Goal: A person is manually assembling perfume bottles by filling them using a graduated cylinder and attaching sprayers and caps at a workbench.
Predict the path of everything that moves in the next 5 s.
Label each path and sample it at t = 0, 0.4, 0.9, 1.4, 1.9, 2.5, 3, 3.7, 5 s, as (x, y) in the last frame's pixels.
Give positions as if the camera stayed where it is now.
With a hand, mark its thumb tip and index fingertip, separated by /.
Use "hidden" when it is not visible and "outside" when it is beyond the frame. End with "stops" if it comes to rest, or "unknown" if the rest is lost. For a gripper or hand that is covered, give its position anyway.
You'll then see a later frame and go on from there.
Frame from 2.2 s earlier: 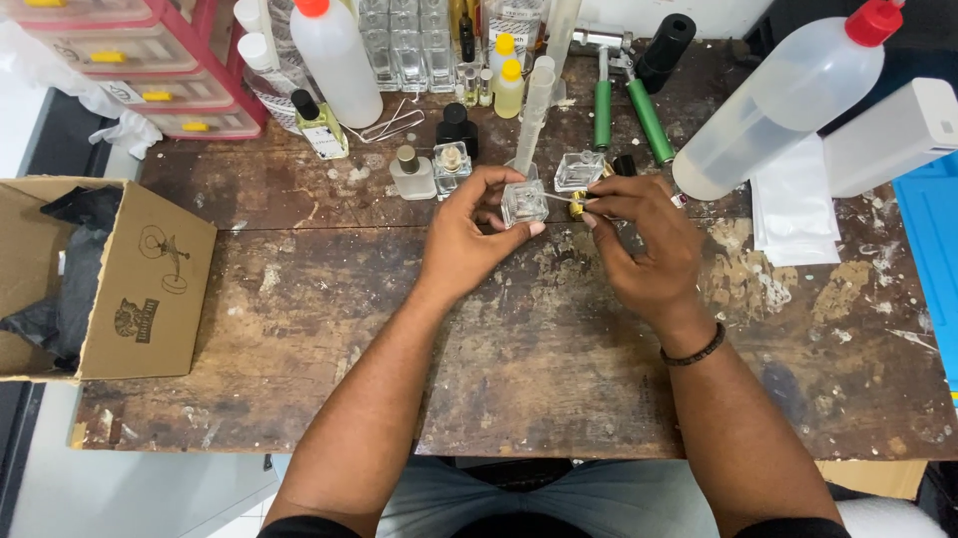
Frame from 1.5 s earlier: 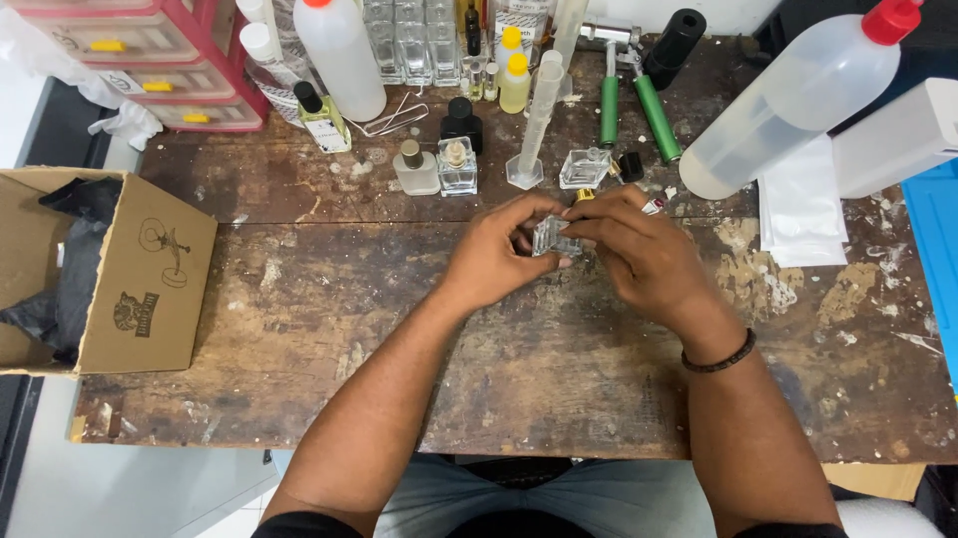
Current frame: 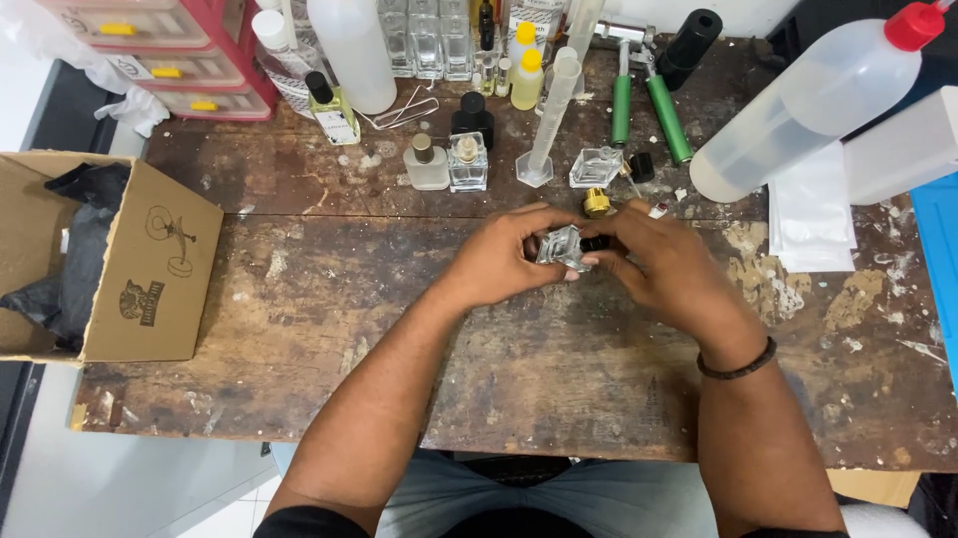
square clear glass perfume bottle: (560, 247) (560, 282) (562, 258) (578, 252) (574, 231) (573, 228) (555, 216) (549, 203) (544, 210)
black sprayer pump with dip tube: (596, 242) hidden hidden hidden (607, 221) hidden hidden hidden hidden
left hand: (568, 275)/(577, 224) (568, 309)/(588, 258) (576, 288)/(574, 239) (576, 264)/(579, 229) (576, 260)/(559, 171) (567, 224)/(550, 181) (487, 176)/(549, 155) (483, 158)/(526, 117) (485, 173)/(512, 119)
right hand: (589, 254)/(585, 233) (570, 268)/(603, 279) (583, 222)/(601, 260) (603, 206)/(601, 250) (573, 234)/(578, 182) (551, 248)/(561, 179) (561, 228)/(556, 195) (529, 217)/(551, 159) (524, 233)/(545, 170)

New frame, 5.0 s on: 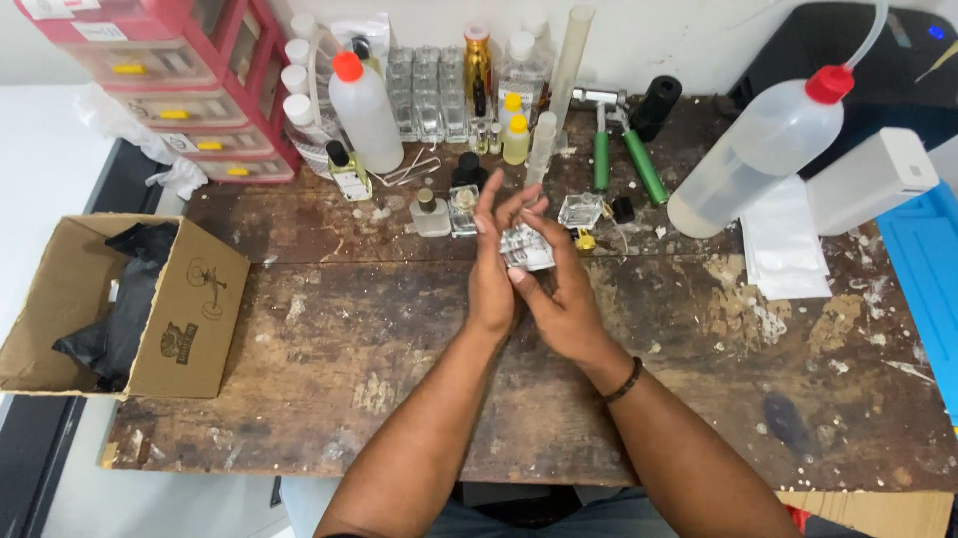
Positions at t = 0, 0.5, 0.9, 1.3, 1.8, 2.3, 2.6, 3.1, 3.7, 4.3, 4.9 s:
square clear glass perfume bottle: (527, 248) (524, 246) (571, 230) (535, 245) (530, 253) (525, 248) (595, 235) (540, 249) stops
left hand: (472, 219)/(495, 173) (467, 219)/(484, 181) (475, 216)/(492, 175) (479, 219)/(497, 184) (473, 215)/(500, 177) (466, 216)/(496, 181) (476, 215)/(508, 179) (493, 219)/(530, 187) (485, 217)/(521, 188) stops
right hand: (511, 269)/(525, 214) (504, 272)/(524, 210) (559, 243)/(589, 186) (517, 261)/(534, 205) (510, 271)/(520, 222) (510, 270)/(525, 214) (580, 241)/(613, 193) (528, 257)/(537, 212) (518, 266)/(527, 224) stops

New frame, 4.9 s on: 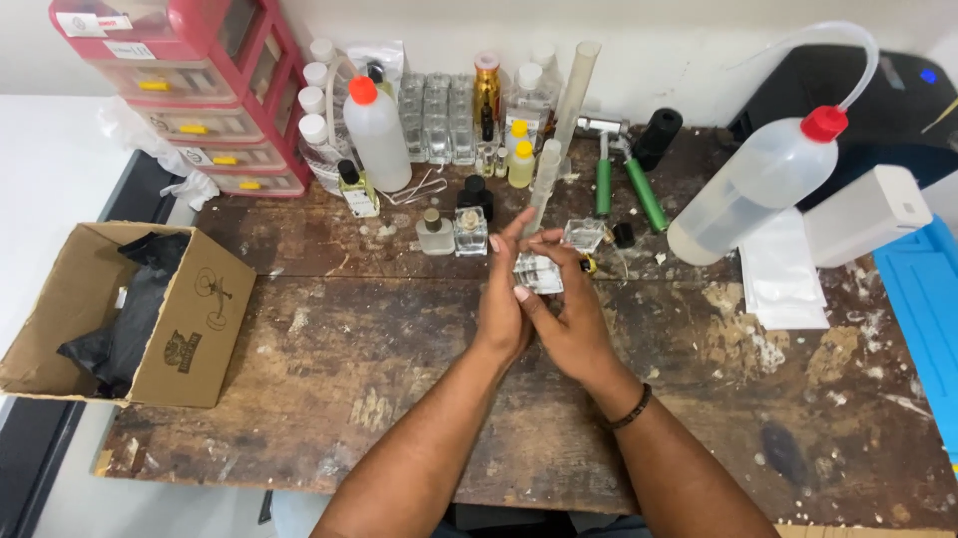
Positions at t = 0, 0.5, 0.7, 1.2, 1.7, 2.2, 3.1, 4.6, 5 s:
square clear glass perfume bottle: (539, 272) (543, 270) (541, 268) (534, 277) (552, 270) (592, 259) (533, 278) (550, 263) (560, 279)
left hand: (490, 237)/(533, 210) (489, 232)/(541, 209) (495, 237)/(543, 217) (494, 236)/(538, 221) (494, 234)/(539, 219) (486, 231)/(531, 213) (495, 235)/(536, 222) (576, 290)/(557, 242) (568, 303)/(569, 259)
right hand: (519, 287)/(533, 244) (518, 285)/(527, 242) (521, 290)/(538, 239) (513, 295)/(522, 250) (533, 283)/(533, 244) (575, 267)/(590, 224) (520, 297)/(522, 248) (595, 246)/(583, 295) (579, 245)/(587, 295)

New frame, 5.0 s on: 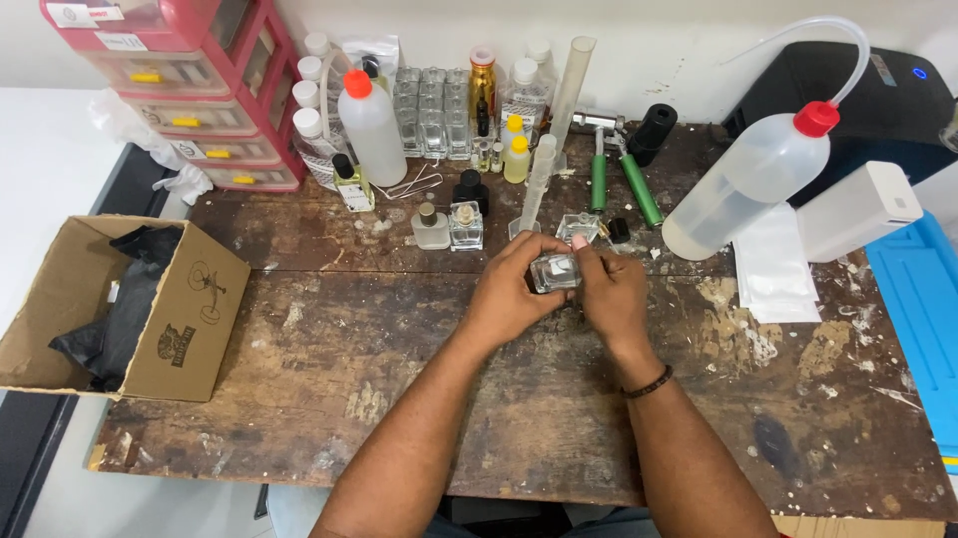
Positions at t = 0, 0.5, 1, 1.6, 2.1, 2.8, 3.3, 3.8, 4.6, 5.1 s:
left hand: (563, 296)/(564, 252) (564, 298)/(570, 263) (548, 250)/(547, 209) (467, 213)/(502, 206) (453, 214)/(504, 209) (448, 215)/(504, 208) (449, 217)/(505, 210) (449, 215)/(505, 209) (449, 215)/(505, 209) (456, 222)/(487, 274)
right hand: (574, 239)/(582, 289) (589, 246)/(593, 290) (546, 263)/(543, 226) (578, 246)/(541, 247) (590, 236)/(555, 267) (588, 238)/(558, 267) (593, 236)/(560, 264) (591, 238)/(561, 264) (591, 237)/(566, 265) (582, 245)/(557, 268)

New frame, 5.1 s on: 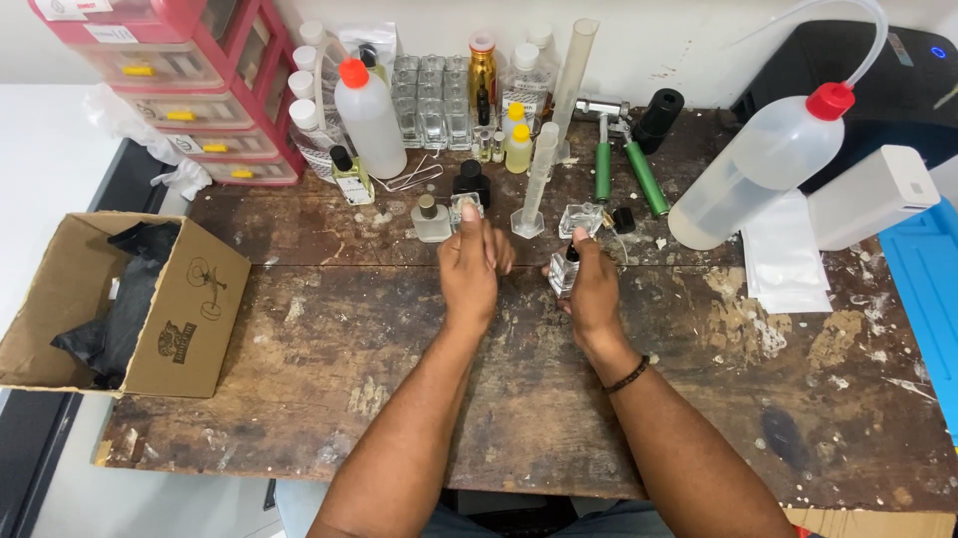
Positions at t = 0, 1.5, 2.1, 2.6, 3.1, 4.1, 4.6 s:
square clear glass perfume bottle: (563, 273) (559, 273) (559, 271) (555, 274) (553, 275) hidden (540, 261)
black sprayer pump with dip tube: (573, 253) (567, 255) (568, 254) (563, 258) hidden hidden (529, 239)
left hand: (455, 214)/(487, 266) (501, 212)/(533, 223) (512, 248)/(555, 284) (474, 206)/(507, 239) (458, 212)/(509, 216) (561, 278)/(566, 284) (543, 268)/(526, 247)
right hand: (585, 236)/(560, 259) (574, 234)/(567, 233) (578, 235)/(551, 258) (572, 237)/(548, 256) (566, 241)/(549, 263) (545, 253)/(546, 249) (528, 273)/(552, 218)

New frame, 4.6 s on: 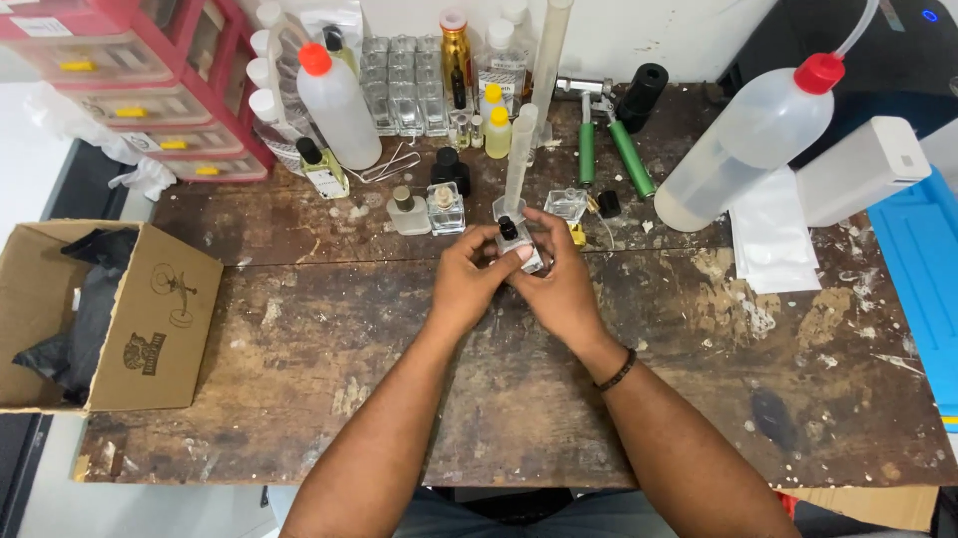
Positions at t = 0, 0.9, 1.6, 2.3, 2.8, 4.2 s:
square clear glass perfume bottle: (519, 250) (504, 245) (531, 267) (514, 262) stops
black sprayer pump with dip tube: (507, 227) (501, 217) (538, 233) (527, 244) stops
gold metal collar cap: (578, 235) (564, 242) (558, 212) (531, 231) stops
left hand: (523, 257)/(505, 235) (515, 250)/(490, 228) (529, 253)/(535, 238) (535, 275)/(515, 233) (534, 280)/(510, 224) (533, 280)/(521, 234)
right hand: (507, 264)/(529, 205) (562, 262)/(556, 234) (571, 214)/(564, 193) (540, 230)/(531, 211) (540, 233)/(527, 214) (543, 231)/(540, 209)

